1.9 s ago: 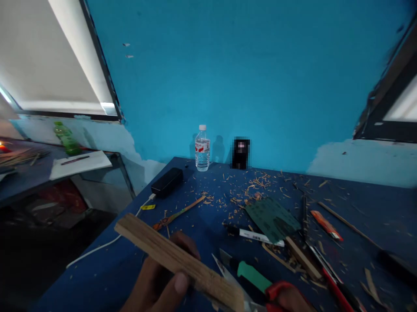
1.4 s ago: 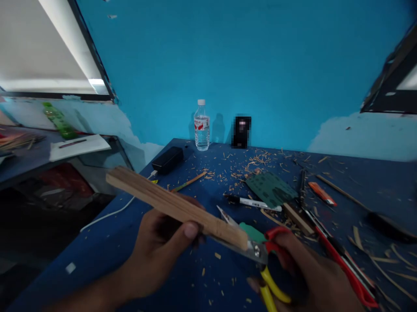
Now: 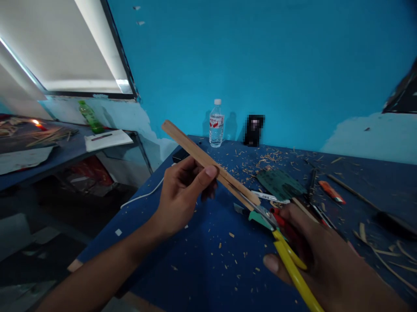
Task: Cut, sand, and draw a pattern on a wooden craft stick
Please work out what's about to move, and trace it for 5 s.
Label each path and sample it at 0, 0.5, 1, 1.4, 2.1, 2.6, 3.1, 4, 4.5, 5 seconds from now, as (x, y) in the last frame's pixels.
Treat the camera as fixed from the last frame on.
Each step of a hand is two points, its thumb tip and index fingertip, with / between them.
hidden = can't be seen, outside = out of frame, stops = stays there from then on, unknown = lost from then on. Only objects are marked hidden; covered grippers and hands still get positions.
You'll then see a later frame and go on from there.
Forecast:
flat wooden craft stick: (210, 164) (227, 144) (248, 184) (245, 220) (236, 196) (275, 209) hidden hidden (231, 182) (220, 193)
scissors with red and yellow handles: (279, 232) (279, 202) (377, 238) outside (297, 264) (274, 261) stops
left hand: (217, 165)/(218, 174) (232, 140)/(228, 153) (214, 193)/(215, 166) (202, 216)/(186, 188) (194, 211)/(182, 213) (231, 212)/(223, 216) unknown
right hand: (261, 252)/(270, 223) (263, 216)/(287, 212) (358, 238)/(381, 200) outside/(385, 260) (305, 278)/(298, 249) (307, 242)/(295, 209) unknown

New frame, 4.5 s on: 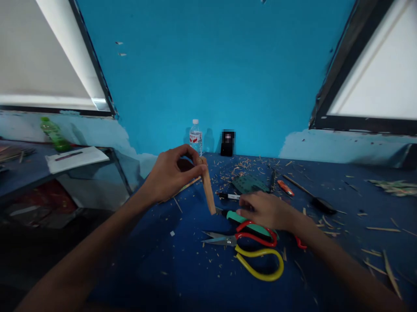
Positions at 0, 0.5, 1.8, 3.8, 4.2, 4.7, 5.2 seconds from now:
flat wooden craft stick: (208, 186) (201, 196) (228, 242) (211, 273) (202, 263) (193, 212) (212, 171)
scissors with red and yellow handles: (246, 246) (246, 246) (246, 246) (246, 246) (246, 246) (246, 244) (260, 276)
green and black utility knife: (248, 224) (234, 211) (245, 212) stops
left hand: (210, 166)/(200, 163) (199, 184)/(198, 173) (224, 255)/(232, 247) outside outside/(228, 301) (208, 271)/(211, 258) (227, 235)/(227, 232)
right hand: (238, 210)/(245, 209) (235, 212)/(238, 209) (240, 255)/(230, 245) outside (255, 285)/(242, 255) (257, 255)/(253, 239) outside/(230, 284)

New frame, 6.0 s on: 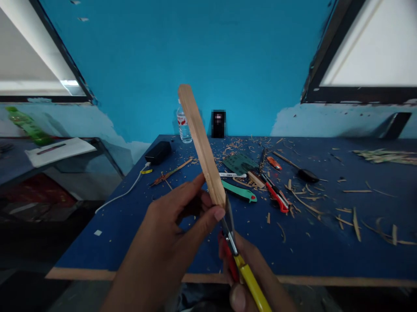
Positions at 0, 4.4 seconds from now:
flat wooden craft stick: (203, 147) (188, 167)
scissors with red and yellow handles: (237, 254) (213, 265)
left hand: (222, 206)/(221, 184) (160, 74)/(141, 97)
right hand: (232, 295)/(226, 232) (201, 288)/(204, 252)

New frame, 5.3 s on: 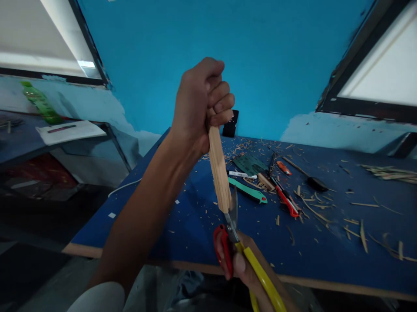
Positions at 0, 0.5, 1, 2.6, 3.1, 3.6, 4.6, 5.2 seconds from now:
flat wooden craft stick: (217, 158) (214, 156) (213, 156) (212, 157) (214, 156) (213, 160) (222, 157) (226, 158)
scissors with red and yellow handles: (237, 245) (235, 247) (232, 246) (233, 243) (232, 241) (225, 241) (244, 229) (246, 226)
left hand: (219, 62)/(199, 85) (215, 56)/(194, 80) (215, 60)/(195, 84) (213, 51)/(188, 80) (217, 61)/(198, 85) (228, 49)/(194, 76) (210, 49)/(186, 82) (221, 58)/(193, 90)
right hand: (226, 251)/(215, 251) (222, 255)/(224, 260) (218, 253)/(223, 239) (228, 253)/(221, 240) (217, 248)/(221, 237) (222, 270)/(214, 230) (225, 236)/(242, 208) (226, 226)/(242, 225)

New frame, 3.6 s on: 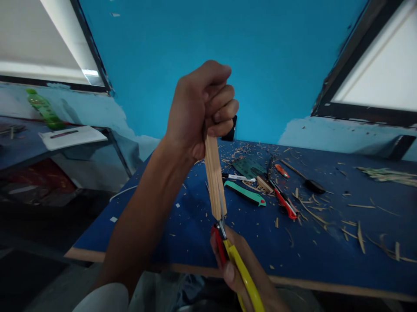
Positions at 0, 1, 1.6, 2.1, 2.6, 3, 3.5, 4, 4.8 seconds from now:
flat wooden craft stick: (213, 165) (221, 161) (225, 163) (225, 157) (231, 142) (259, 134) (243, 147) (221, 174) (196, 183)
scissors with red and yellow handles: (225, 243) (243, 231) (245, 228) (251, 231) (253, 226) (270, 222) (263, 238) (257, 227) (240, 208)
left hand: (225, 68)/(195, 91) (210, 66)/(188, 95) (219, 73)/(194, 101) (214, 63)/(191, 93) (213, 52)/(236, 74) (271, 189)/(257, 169) (266, 211)/(264, 206) (195, 126)/(206, 142) (149, 142)/(142, 175)
right hand: (223, 270)/(214, 233) (225, 239)/(241, 211) (227, 229)/(242, 228) (233, 227)/(256, 243) (239, 223)/(256, 239) (251, 218)/(266, 231) (247, 232)/(253, 242) (245, 227)/(258, 224) (235, 215)/(246, 204)

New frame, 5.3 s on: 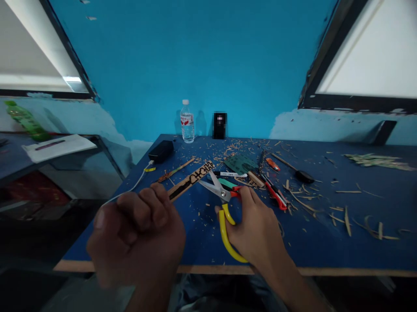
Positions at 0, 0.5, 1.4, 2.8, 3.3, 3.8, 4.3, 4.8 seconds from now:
flat wooden craft stick: (182, 185) (174, 194) (178, 203) (185, 175) (222, 183) (221, 193) (218, 195) (217, 194)
scissors with red and yellow handles: (227, 205) (235, 221) (243, 226) (232, 212) (235, 209) stops
left hand: (130, 198)/(130, 234) (126, 171)/(111, 198) (137, 167)/(120, 191) (165, 140)/(161, 144) (205, 156)/(200, 154) (226, 192)/(224, 186) (219, 198)/(215, 191) (208, 198)/(215, 175)
right hand: (225, 209)/(236, 203) (234, 223)/(241, 213) (247, 223)/(248, 219) (239, 213)/(233, 203) (231, 189)/(225, 183) (218, 201)/(228, 202) (217, 211)/(225, 204) (220, 206)/(225, 203)

